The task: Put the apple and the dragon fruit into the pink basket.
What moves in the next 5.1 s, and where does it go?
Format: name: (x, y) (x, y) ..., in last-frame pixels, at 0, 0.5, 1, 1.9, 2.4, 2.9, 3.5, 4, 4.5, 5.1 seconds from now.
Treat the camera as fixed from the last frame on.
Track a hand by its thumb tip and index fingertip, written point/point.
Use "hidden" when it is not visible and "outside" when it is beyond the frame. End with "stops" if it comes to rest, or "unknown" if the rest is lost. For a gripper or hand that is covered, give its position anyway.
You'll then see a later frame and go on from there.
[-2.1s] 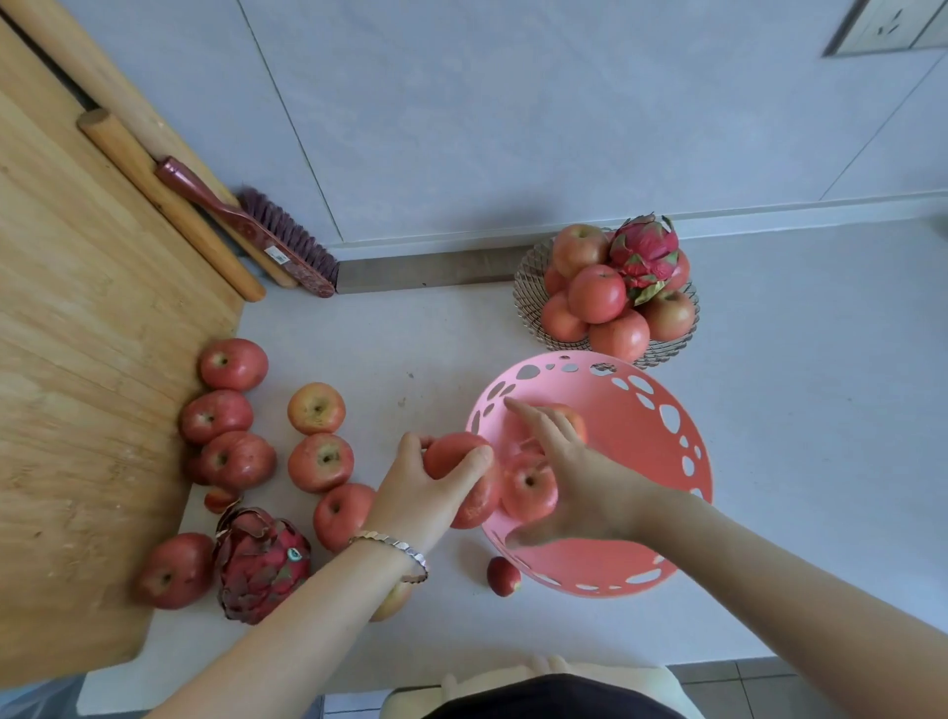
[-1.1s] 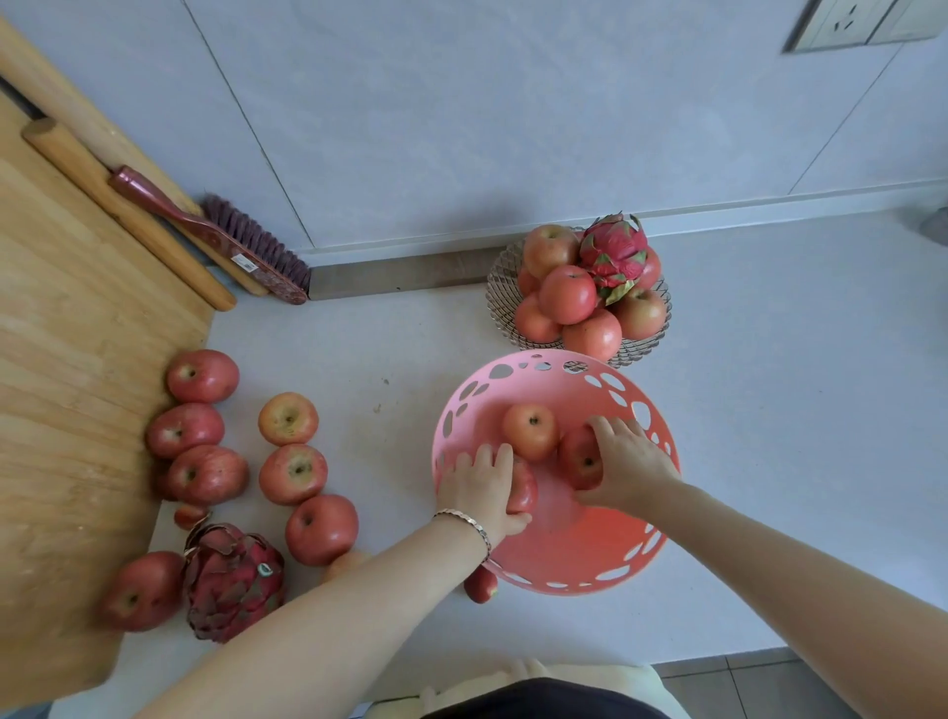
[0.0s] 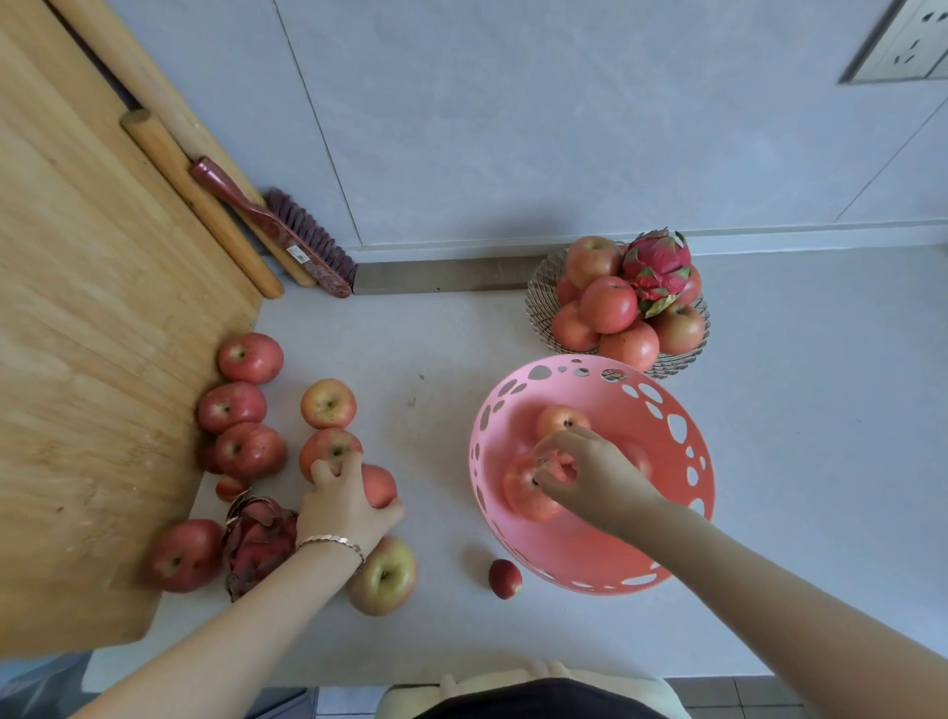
red apple: (364, 494) (586, 468) (592, 520) (588, 514) (591, 519) stops
red apple with green top: (330, 452) (330, 452) (330, 452) (330, 452) (336, 452) (515, 429) (608, 395) (607, 396) (616, 398) (616, 398)
yellow-orange apple: (327, 403) (327, 403) (327, 403) (327, 403) (327, 403) (327, 403) (327, 403) (327, 403) (326, 403) (534, 412)
left hand: (398, 504)/(363, 464) (568, 464)/(556, 439) (538, 518)/(554, 453) (514, 464)/(524, 421) (356, 477)/(316, 428) (550, 474)/(532, 392) (511, 472)/(513, 430) (506, 473)/(512, 441) (346, 431)/(328, 378) (539, 423)/(519, 399)
right hand: (539, 470)/(530, 448) (556, 509)/(581, 432) (560, 544)/(586, 474) (563, 516)/(582, 461) (513, 496)/(501, 481) (506, 487)/(493, 373) (578, 414)/(612, 372) (581, 415)/(610, 369) (530, 403)/(534, 387) (495, 450)/(527, 383)

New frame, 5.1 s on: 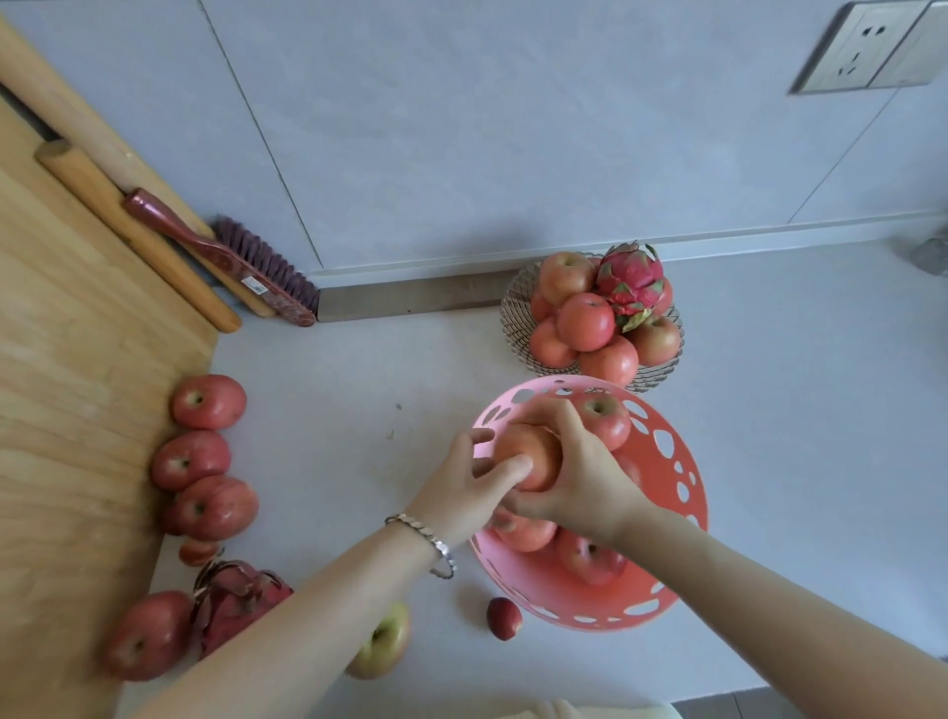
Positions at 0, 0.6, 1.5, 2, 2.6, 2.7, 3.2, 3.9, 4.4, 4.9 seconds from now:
yellow-orange apple: (527, 455) (533, 416) (538, 413) (538, 413) (538, 413) (531, 419) (539, 410) stops
yellow-green apple: (376, 640) (376, 640) (384, 599) (493, 480) (496, 461) (503, 457) (507, 451) (505, 452) stops
large dark red apple: (148, 636) (148, 636) (148, 636) (148, 636) (148, 636) (148, 636) (148, 636) (148, 636) (132, 620) (139, 631)
left hand: (532, 463)/(507, 435) (470, 497)/(475, 479) (422, 629)/(394, 569) (529, 512)/(475, 436) (488, 500)/(481, 429) (505, 498)/(499, 421) (523, 487)/(515, 412) (531, 466)/(487, 392) (171, 611)/(181, 564) (152, 663)/(184, 583)
right hand: (489, 497)/(515, 419) (523, 456)/(525, 405) (513, 501)/(505, 462) (480, 524)/(479, 433) (484, 509)/(488, 414) (516, 467)/(505, 390) (536, 465)/(541, 414) (543, 442)/(530, 393) (283, 540)/(240, 486) (215, 533)/(186, 483)

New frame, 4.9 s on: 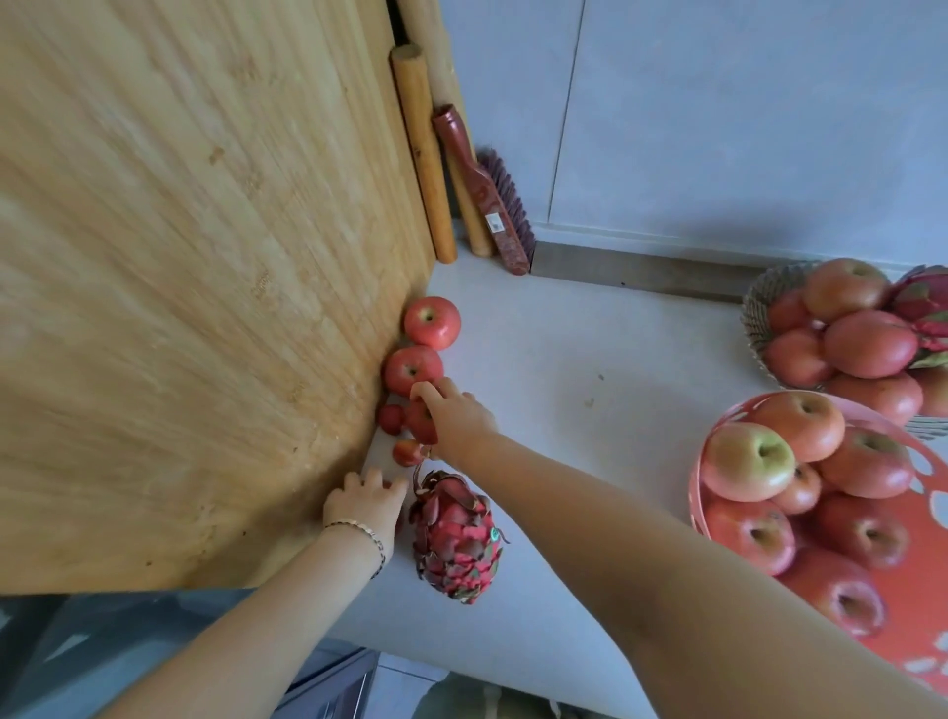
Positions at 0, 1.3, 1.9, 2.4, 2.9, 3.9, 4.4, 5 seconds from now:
large dark red apple: (361, 507) (766, 531) (788, 535) (782, 542) (888, 621) (804, 608) stops
large red apple: (428, 418) (800, 608) (802, 593) (794, 588) (932, 576) outside stops
large red apple: (412, 369) (412, 369) (412, 369) (412, 369) (412, 369) (412, 369) (417, 370) (501, 378)
left hand: (371, 538)/(395, 478) (779, 567)/(765, 494) (800, 584)/(780, 485) (786, 591)/(795, 498) outside/(922, 553) (824, 584)/(795, 507) (453, 414)/(418, 366) (536, 410)/(497, 358)
right hand: (431, 443)/(414, 391) (817, 659)/(774, 554) (778, 604)/(781, 502) (769, 618)/(789, 502) (940, 632)/outside (868, 580)/(858, 515) (692, 469)/(680, 445) (687, 434)/(672, 410)

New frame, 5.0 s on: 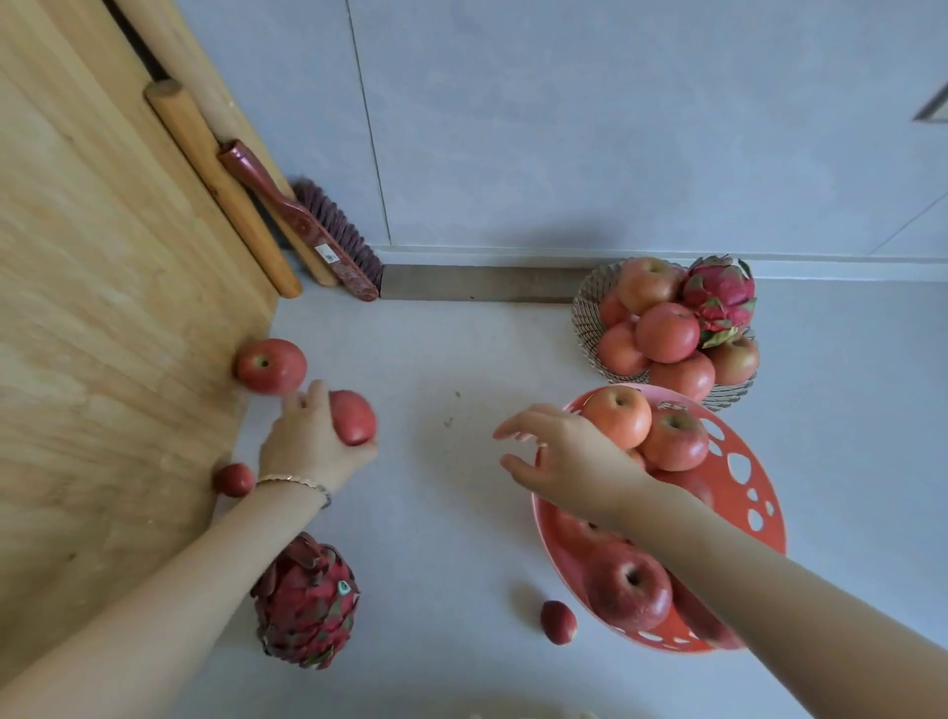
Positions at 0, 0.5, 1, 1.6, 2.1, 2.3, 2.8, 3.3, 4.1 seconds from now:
large dark red apple: (628, 586) (624, 586) (617, 581) (646, 597) (653, 600) (649, 598) (659, 594) stops
large red apple: (342, 418) (611, 546) (606, 540) (619, 548) (621, 555) (603, 556) (609, 552) (601, 546) (586, 538)
left hand: (376, 447)/(331, 400) (606, 578)/(601, 477) (590, 575)/(591, 488) (597, 578)/(630, 509) (627, 599)/(627, 531) (586, 628)/(609, 542) (614, 577)/(619, 499) (607, 587)/(618, 495) (315, 384)/(287, 348)
right hand: (501, 454)/(489, 431) (618, 668)/(609, 560) (614, 637)/(619, 516) (665, 676)/(637, 560) (671, 660)/(644, 547) (676, 658)/(645, 549) (647, 640)/(669, 574) (619, 639)/(625, 542) (458, 404)/(454, 392)

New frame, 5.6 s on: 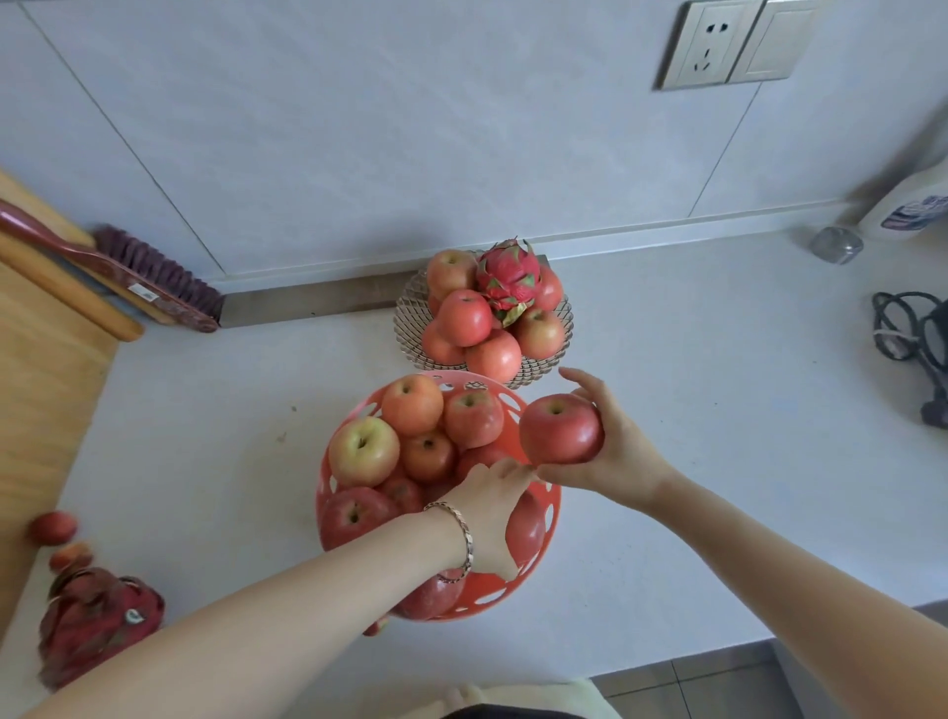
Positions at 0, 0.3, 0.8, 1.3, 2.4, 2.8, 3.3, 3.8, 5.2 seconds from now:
large red apple: (514, 528) (502, 554) (501, 546) (505, 543) (497, 534) stops
large red apple: (560, 428) (551, 443) (517, 468) (520, 465) stops
small red nectarine: (373, 627) (373, 627) hidden hidden (347, 598) (204, 532) (219, 514) (428, 480) (396, 503)
small dark red nectarine: (52, 528) (52, 528) (52, 528) (52, 528) (52, 528) (52, 521) (52, 513) (201, 464) (469, 582)
small red-yellow nectarine: (70, 557) (70, 557) (70, 557) (70, 557) (70, 557) (100, 542) (146, 519) (207, 489) (329, 548)
left hand: (519, 534)/(533, 474) (513, 577)/(532, 525) (511, 583)/(526, 531) (500, 578)/(494, 530) (160, 546)/(159, 553) (63, 524)/(55, 487) (97, 533)/(93, 522) (244, 469)/(232, 456) (361, 560)/(345, 535)
right hand: (536, 476)/(554, 377) (524, 488)/(542, 410) (515, 516)/(519, 468) (532, 508)/(530, 461) (347, 623)/(341, 624) (198, 537)/(212, 547) (199, 523)/(222, 526) (422, 490)/(420, 470) (480, 617)/(457, 570)

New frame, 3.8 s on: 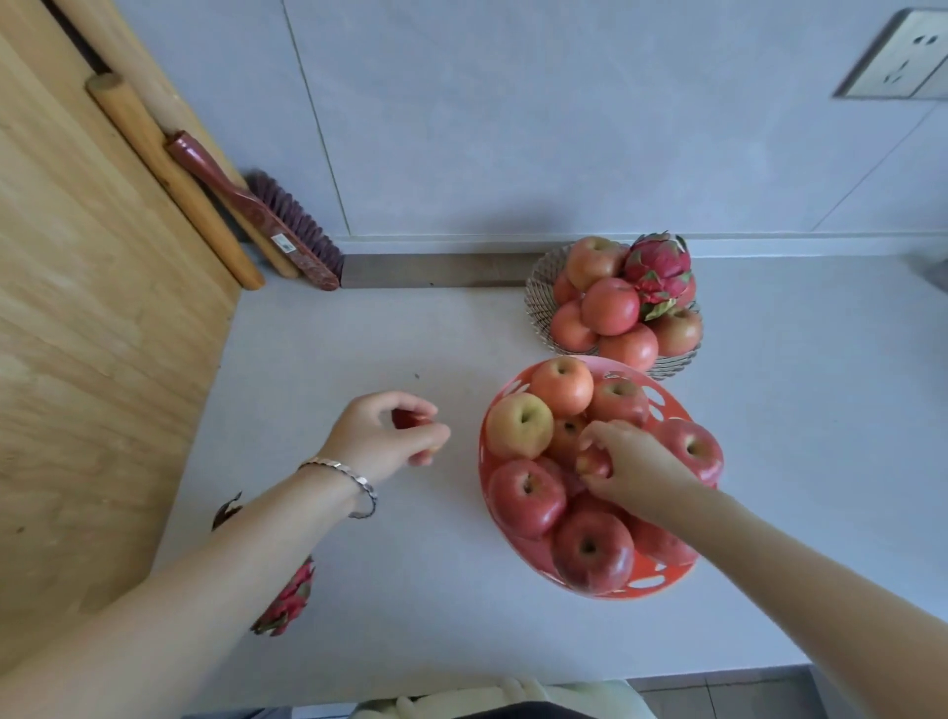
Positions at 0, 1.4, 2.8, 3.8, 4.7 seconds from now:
small red nectarine: (594, 463) (612, 481) hidden hidden hidden
small dark red nectarine: (407, 420) (661, 566) (657, 583) stops
small red-yellow nectarine: (421, 445) (554, 517) (541, 561) stops
dragon fruit: (274, 581) (274, 581) (274, 581) (577, 422) (601, 445)
left hand: (442, 430)/(437, 416) (574, 532)/(565, 506) (534, 518)/(507, 518) (646, 430)/(574, 306) (497, 460)/(469, 444)
right hand: (585, 471)/(578, 452) (673, 601)/(643, 552) (552, 535)/(544, 494) (563, 479)/(552, 345) (597, 448)/(608, 384)

